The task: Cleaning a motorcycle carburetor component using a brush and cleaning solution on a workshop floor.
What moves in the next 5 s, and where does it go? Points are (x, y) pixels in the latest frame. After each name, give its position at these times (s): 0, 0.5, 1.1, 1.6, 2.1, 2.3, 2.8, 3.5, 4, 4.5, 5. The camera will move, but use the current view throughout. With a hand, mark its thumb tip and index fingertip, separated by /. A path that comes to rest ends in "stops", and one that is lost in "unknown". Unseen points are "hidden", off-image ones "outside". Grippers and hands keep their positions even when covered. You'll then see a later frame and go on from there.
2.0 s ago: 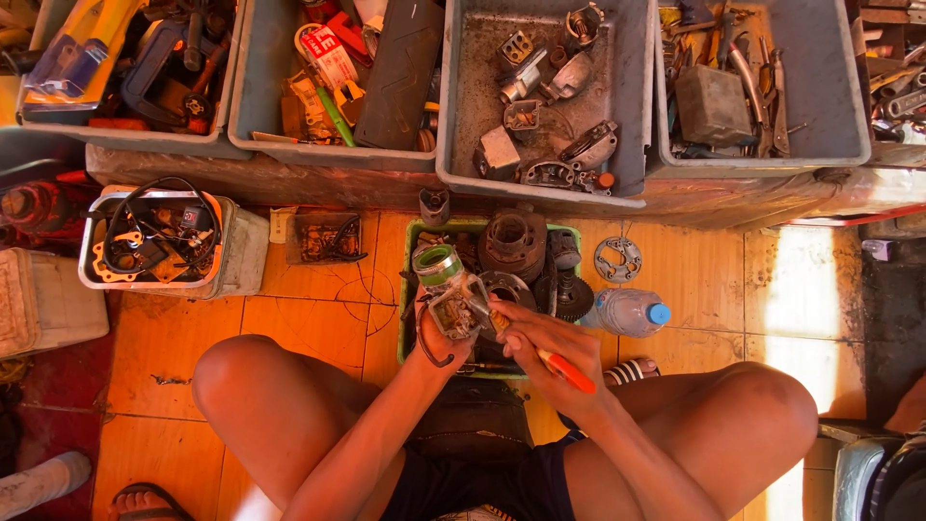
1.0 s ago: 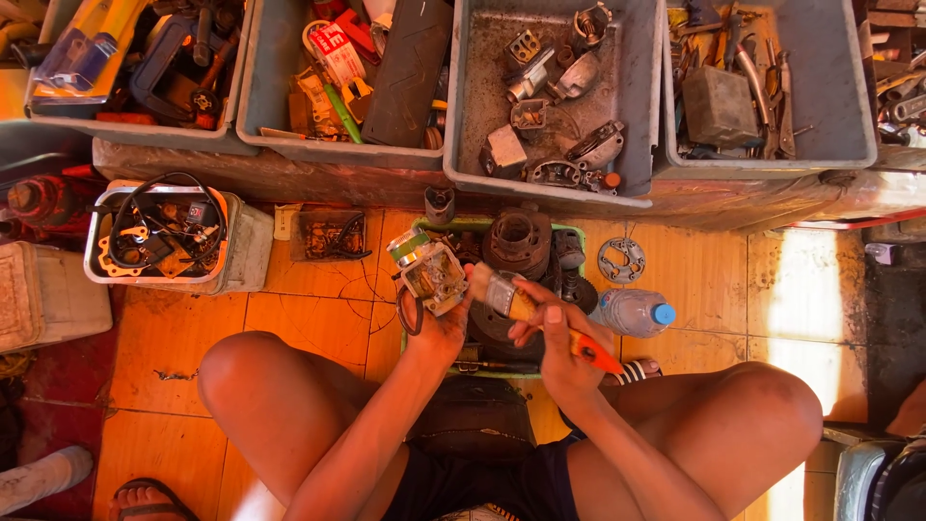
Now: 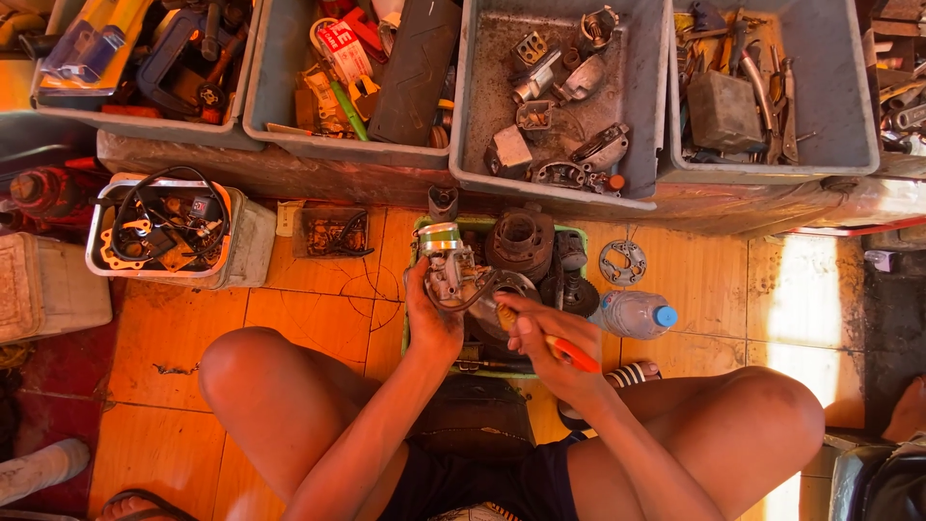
metal carburetor with green collar: (450, 268) (465, 266) (463, 258) (458, 264) (478, 278) (482, 281) (482, 287) (487, 277) (482, 273) (478, 270) (481, 291)
paintbrush with orange-tipped wooden handle: (532, 327) (534, 343) (504, 360) (518, 356) (535, 325) (532, 321) (530, 321) (555, 310) (552, 310) (561, 320) (552, 309)
left hand: (421, 258)/(417, 263) (438, 260)/(450, 253) (438, 255)/(452, 260) (416, 252)/(445, 266) (464, 259)/(468, 250) (474, 255)/(471, 241) (481, 247)/(476, 248) (482, 263)/(464, 240) (486, 262)/(449, 242) (438, 268)/(478, 267) (435, 261)/(488, 266)
right hand: (519, 317)/(509, 338) (525, 326)/(508, 347) (495, 365)/(499, 362) (499, 361)/(502, 346) (518, 311)/(511, 314) (517, 311)/(510, 305) (512, 311)/(500, 317) (543, 287)/(528, 298) (538, 295)/(532, 299) (570, 307)/(543, 317) (565, 286)/(540, 305)

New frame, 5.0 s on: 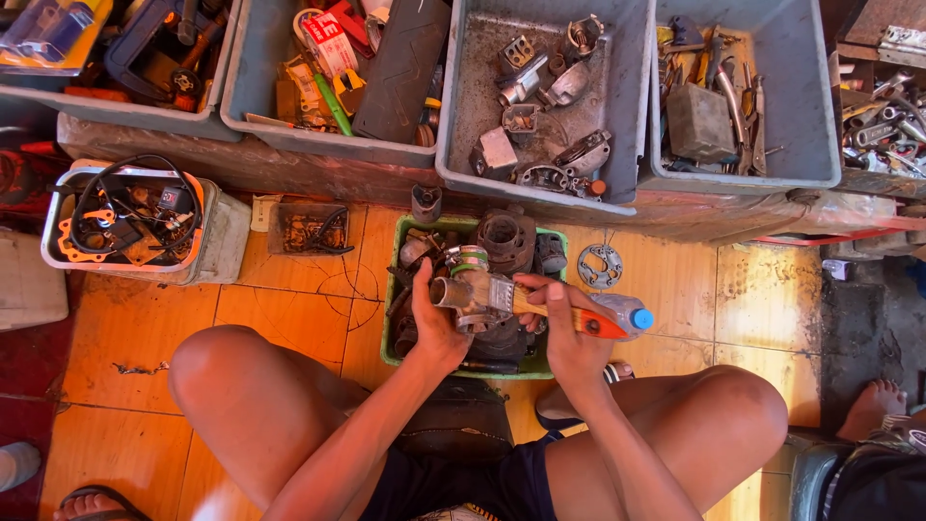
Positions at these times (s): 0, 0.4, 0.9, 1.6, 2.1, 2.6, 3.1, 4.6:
metal carburetor with green collar: (467, 288) (475, 297) (480, 311) (469, 300) (464, 287) (462, 287) (463, 291) (472, 305)
paintbrush with orange-tipped wooden handle: (543, 307) (536, 311) (545, 308) (552, 319) (522, 330) (520, 320) (514, 319) (556, 300)
left hand: (422, 257)/(474, 264) (411, 268)/(481, 268) (452, 258)/(477, 265) (434, 259)/(482, 270) (421, 258)/(468, 257) (423, 250)/(425, 265) (431, 259)/(419, 259) (517, 319)/(484, 287)
right hand: (555, 285)/(530, 303) (538, 284)/(516, 308) (546, 277)/(529, 305) (572, 307)/(536, 315) (509, 323)/(504, 314) (504, 308)/(498, 313) (501, 306)/(490, 310) (567, 269)/(540, 293)

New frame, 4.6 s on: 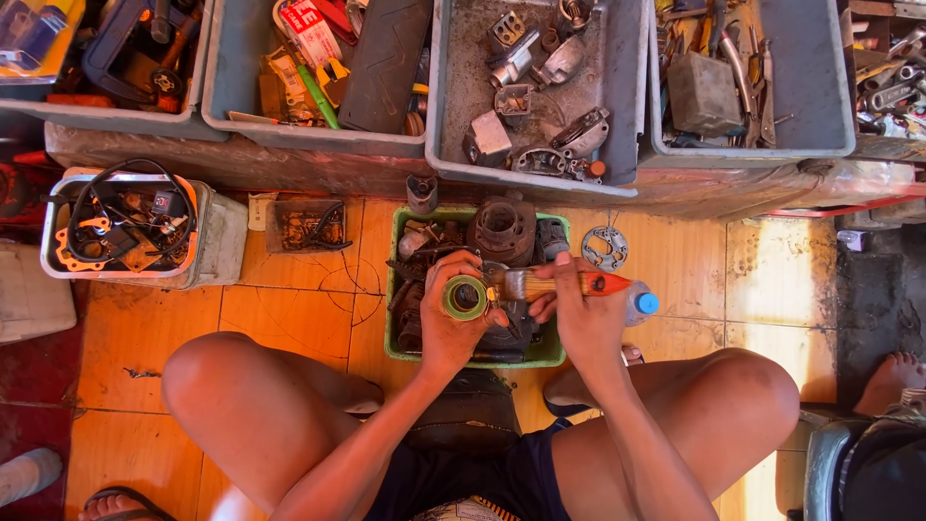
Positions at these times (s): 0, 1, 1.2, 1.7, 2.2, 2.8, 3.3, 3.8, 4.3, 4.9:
metal carburetor with green collar: (469, 294) (450, 282) (463, 281) (464, 277) (465, 279) (472, 287) (466, 282) (467, 282) (456, 279) (458, 274)
paintbrush with orange-tipped wooden handle: (554, 285) (537, 300) (526, 312) (527, 311) (535, 300) (530, 307) (539, 299) (554, 284) (523, 300) (522, 304)
left hand: (516, 306)/(480, 274) (430, 250)/(429, 242) (431, 239)/(436, 241) (425, 225)/(426, 249) (425, 225)/(422, 252) (437, 229)/(434, 258) (422, 224)/(430, 255) (424, 236)/(446, 250) (436, 242)/(435, 240) (443, 237)/(423, 247)
right hand: (563, 253)/(538, 278) (539, 289)/(511, 300) (515, 295)/(499, 299) (512, 298)/(503, 295) (520, 288)/(513, 288) (522, 292)/(501, 299) (528, 280)/(511, 287) (564, 262)/(535, 279) (530, 279)/(509, 296) (532, 288)/(505, 297)

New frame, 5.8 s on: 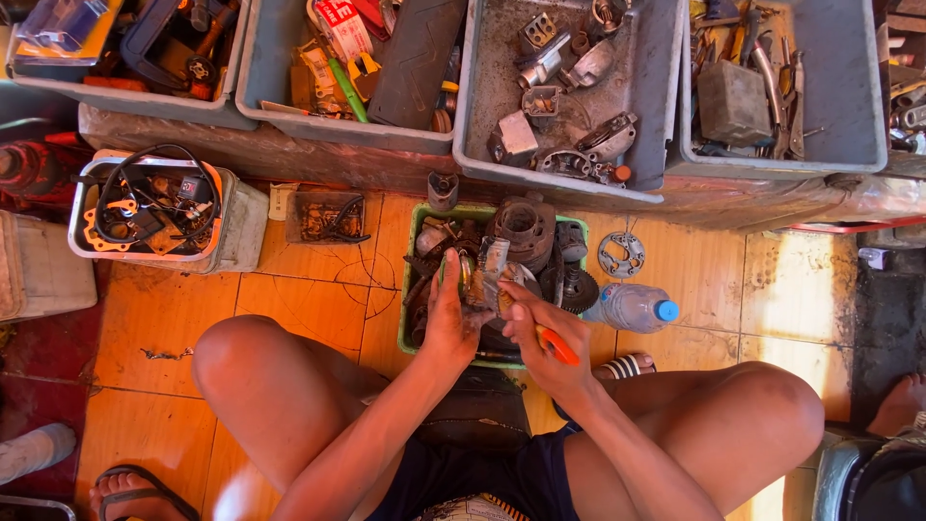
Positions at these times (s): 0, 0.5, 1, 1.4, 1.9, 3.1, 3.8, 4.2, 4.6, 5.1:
metal carburetor with green collar: (477, 279) (474, 275) (473, 276) (476, 275) (475, 274) (472, 283) (473, 270) (450, 287) (450, 283) (440, 272)
paintbrush with orange-tipped wooden handle: (525, 316) (536, 303) (543, 296) (547, 298) (556, 301) (554, 299) (582, 281) (559, 312) (529, 339) (509, 333)
left hand: (474, 242)/(454, 243) (458, 245)/(436, 254) (471, 253)/(434, 256) (470, 252)/(434, 251) (473, 262)/(437, 256) (472, 259)/(426, 257) (466, 244)/(432, 247) (403, 266)/(464, 251) (397, 262)/(456, 257) (396, 261)/(453, 237)
right hand: (515, 304)/(502, 316) (526, 291)/(511, 303) (541, 276)/(522, 283) (542, 280)/(523, 281) (546, 281)/(523, 288) (549, 279)/(529, 296) (589, 258)/(559, 279) (566, 292)/(538, 323) (514, 325)/(502, 340) (492, 329)/(491, 306)

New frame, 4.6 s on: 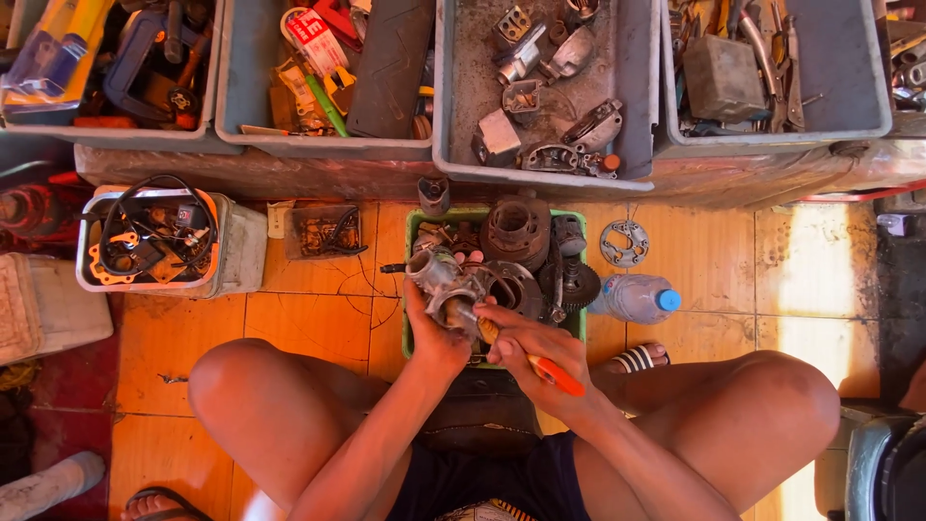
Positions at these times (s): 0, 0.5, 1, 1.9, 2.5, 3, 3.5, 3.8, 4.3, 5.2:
metal carburetor with green collar: (447, 288) (434, 279) (444, 279) (425, 272) (413, 286) (413, 284) (411, 286) (414, 287) (420, 288) (424, 279)
paintbrush with orange-tipped wooden handle: (517, 347) (501, 340) (530, 304) (521, 323) (514, 329) (510, 337) (510, 337) (508, 347) (518, 341) (538, 323)
left hand: (393, 270)/(452, 261) (389, 270)/(445, 244) (384, 260)/(431, 239) (379, 276)/(423, 246) (374, 285)/(428, 260) (381, 289)/(428, 258) (375, 286)/(430, 260) (379, 293)/(425, 257) (386, 293)/(440, 264) (373, 267)/(428, 240)
right hand: (501, 334)/(490, 349) (484, 337)/(482, 314) (537, 291)/(508, 282) (530, 317)/(508, 293) (517, 320)/(497, 296) (510, 333)/(498, 295) (517, 336)/(501, 302) (515, 344)/(494, 313) (525, 339)/(509, 304) (548, 316)/(517, 292)

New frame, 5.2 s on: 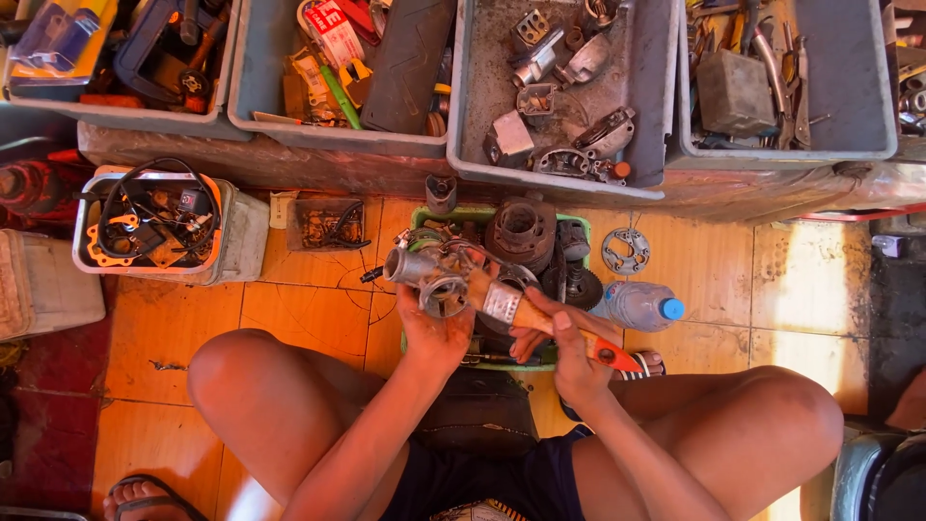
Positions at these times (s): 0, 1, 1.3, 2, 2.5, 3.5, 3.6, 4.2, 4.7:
metal carburetor with green collar: (431, 276) (429, 279) (439, 285) (476, 289) (485, 298) (495, 315) (497, 313) (508, 334) (504, 328)
paintbrush with orange-tipped wooden handle: (550, 323) (560, 319) (577, 310) (643, 280) (568, 308) (600, 296) stops
left hand: (382, 262)/(436, 237) (390, 290)/(448, 246) (390, 268)/(452, 234) (422, 268)/(466, 248) (477, 289)/(475, 268) (499, 320)/(508, 274) (509, 323)/(518, 280) (506, 351)/(530, 286) (508, 329)/(509, 286)
right hand: (560, 316)/(529, 291) (567, 309)/(542, 287) (597, 297)/(556, 280) (660, 266)/(630, 252) (568, 292)/(546, 285) (602, 272)/(575, 283) (613, 269)/(584, 273) (610, 272)/(579, 284) (612, 272)/(581, 281)

